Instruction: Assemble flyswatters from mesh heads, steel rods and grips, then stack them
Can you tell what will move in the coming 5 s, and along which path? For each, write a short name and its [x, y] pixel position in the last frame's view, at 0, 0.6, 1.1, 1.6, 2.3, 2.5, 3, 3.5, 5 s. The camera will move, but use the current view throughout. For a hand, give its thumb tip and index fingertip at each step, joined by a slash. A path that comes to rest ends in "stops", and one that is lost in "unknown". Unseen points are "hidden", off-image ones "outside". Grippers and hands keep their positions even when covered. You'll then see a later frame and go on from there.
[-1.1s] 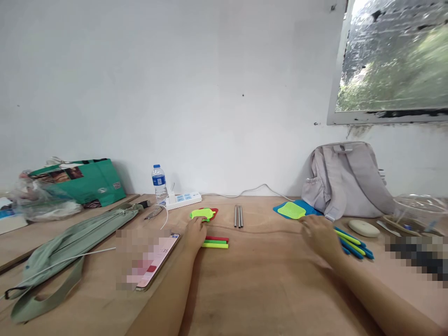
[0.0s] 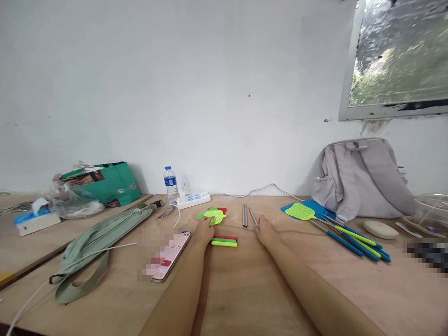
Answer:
yellow-green mesh head: [213, 217] [215, 215] [225, 212] [235, 227] [236, 228] [237, 229] [239, 229] [241, 233] [294, 207]
telescopic steel rod: [254, 218] [281, 209] [280, 214] [275, 225] [277, 227] [279, 230] [282, 231] [281, 238] [307, 228]
left hand: [209, 228]/[214, 217] [209, 219]/[214, 216] [220, 212]/[218, 208] [230, 215]/[230, 213] [233, 216]/[232, 214] [238, 220]/[234, 216] [239, 221]/[234, 214] [251, 238]/[247, 229] [230, 244]/[228, 242]
right hand: [257, 226]/[258, 224] [288, 225]/[285, 229] [293, 228]/[290, 227] [291, 232]/[287, 231] [293, 233]/[289, 231] [294, 235]/[290, 232] [293, 236]/[290, 235] [292, 243]/[289, 246] [298, 225]/[296, 226]

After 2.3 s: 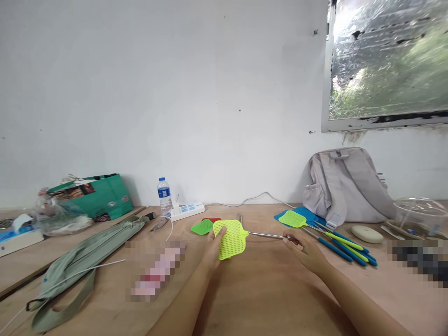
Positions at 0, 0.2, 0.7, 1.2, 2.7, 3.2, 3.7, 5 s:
yellow-green mesh head: [230, 239] [231, 240] [233, 240] [236, 244] [285, 215] [310, 202] [328, 204] [323, 235]
telescopic steel rod: [270, 236] [272, 239] [275, 240] [274, 247] [297, 236] [298, 248] [299, 246] [275, 241]
yellow-green grip: [219, 256] [219, 256] [219, 256] [219, 256] [219, 256] [224, 256] [223, 255] [246, 249]
left hand: [226, 227]/[225, 225] [231, 231]/[228, 227] [233, 231]/[228, 225] [244, 249]/[240, 240] [225, 256]/[222, 254] [221, 262]/[221, 256] [223, 263]/[223, 257] [249, 251]/[250, 251]
right hand: [286, 241]/[282, 239] [286, 243]/[283, 241] [286, 245]/[283, 243] [285, 252]/[283, 255] [289, 233]/[287, 234] [300, 223]/[298, 231] [308, 223]/[308, 233] [296, 234]/[295, 237]

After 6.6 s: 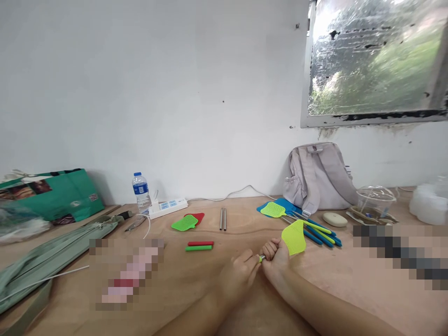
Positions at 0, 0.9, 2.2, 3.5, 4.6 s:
yellow-green mesh head: [294, 238] [284, 222] [274, 223] [289, 211] [305, 204]
telescopic steel rod: [268, 255] [253, 235] [246, 239] [255, 239] [259, 240]
yellow-green grip: [258, 261] [241, 243] hidden [218, 271] [227, 269]
left hand: [258, 264]/[261, 265] [241, 246]/[245, 240] [242, 244]/[246, 244] [242, 249]/[238, 263] [248, 250]/[243, 259]
right hand: [271, 239]/[279, 252] [262, 224]/[261, 230] [249, 232]/[255, 241] [268, 218]/[272, 221] [275, 216]/[275, 226]

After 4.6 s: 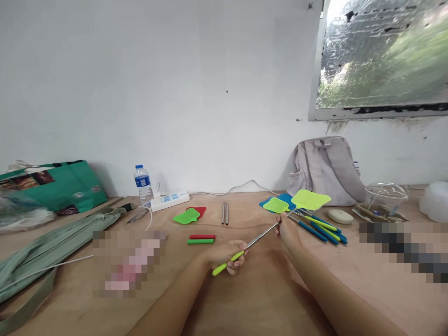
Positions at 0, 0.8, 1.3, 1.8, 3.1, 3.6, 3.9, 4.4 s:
yellow-green mesh head: [310, 200] [337, 202] [345, 203] [364, 209] [388, 221] [364, 222] [348, 227] [359, 227]
telescopic steel rod: [262, 235] [265, 231] [266, 232] [272, 235] [284, 239] [266, 220] [252, 223] [256, 224]
yellow-green grip: [228, 263] [205, 257] [196, 259] [193, 261] [197, 255] [182, 218] [166, 219] [170, 222]
left hand: [251, 245]/[245, 254] [229, 247]/[222, 255] [220, 248]/[212, 256] [216, 249]/[208, 259] [197, 258]/[205, 261] [177, 212]/[182, 214] [177, 216]/[187, 221] [179, 219]/[190, 224]
right hand: [279, 212]/[278, 221] [301, 205]/[301, 214] [313, 205]/[311, 213] [331, 207]/[328, 215] [349, 216]/[350, 221] [342, 215]/[343, 219] [332, 218]/[332, 229] [339, 217]/[340, 229]

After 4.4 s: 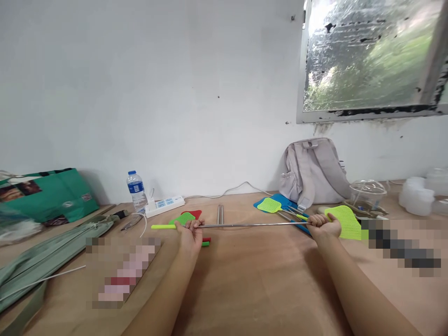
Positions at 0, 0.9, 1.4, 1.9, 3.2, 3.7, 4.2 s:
yellow-green mesh head: [345, 222] [341, 220] [318, 213] [306, 219] [284, 232] [279, 233] [264, 237]
telescopic steel rod: [251, 225] [252, 225] [242, 223] [239, 225] [224, 233] [224, 233] [225, 237]
yellow-green grip: [166, 227] [178, 231] [176, 233] [181, 233] [168, 235] [173, 235] [195, 238]
left hand: [174, 224]/[186, 228] [168, 225]/[164, 233] [166, 229]/[161, 236] [170, 229]/[165, 237] [160, 228]/[157, 238] [163, 228]/[160, 238] [184, 229]/[182, 240]
right hand: [327, 213]/[329, 224] [335, 215]/[320, 224] [298, 207]/[289, 207] [288, 211]/[276, 206] [277, 227]/[273, 222] [272, 227]/[269, 222] [259, 231]/[257, 227]

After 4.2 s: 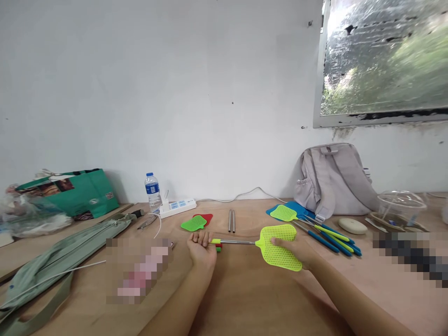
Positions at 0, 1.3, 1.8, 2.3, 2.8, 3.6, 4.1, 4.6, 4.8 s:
yellow-green mesh head: [279, 246] [258, 208] [279, 189] [292, 210] [286, 214] stops
telescopic steel rod: [238, 243] [255, 221] [295, 210] [313, 222] [310, 223] stops
yellow-green grip: [209, 242] [250, 240] [309, 227] [342, 236] [339, 232] stops
green mesh head: [194, 223] [194, 223] [194, 223] [198, 222] [200, 225] [201, 224] [220, 216] [222, 218] [223, 218]
telescopic steel rod: [234, 221] [234, 221] [234, 221] [234, 221] [232, 220] [255, 238] [261, 228] stops
left hand: [197, 231]/[194, 242] [252, 249]/[253, 240] [227, 242]/[234, 237] [188, 235]/[198, 224] [190, 240]/[197, 223] [199, 232]/[191, 220] [216, 225]/[211, 219] stops
right hand: [273, 240]/[271, 235] [259, 241]/[252, 235] [295, 225]/[297, 222] [291, 231]/[285, 229] [235, 236]/[234, 232] [269, 245]/[269, 251] [279, 240]/[280, 250] stops

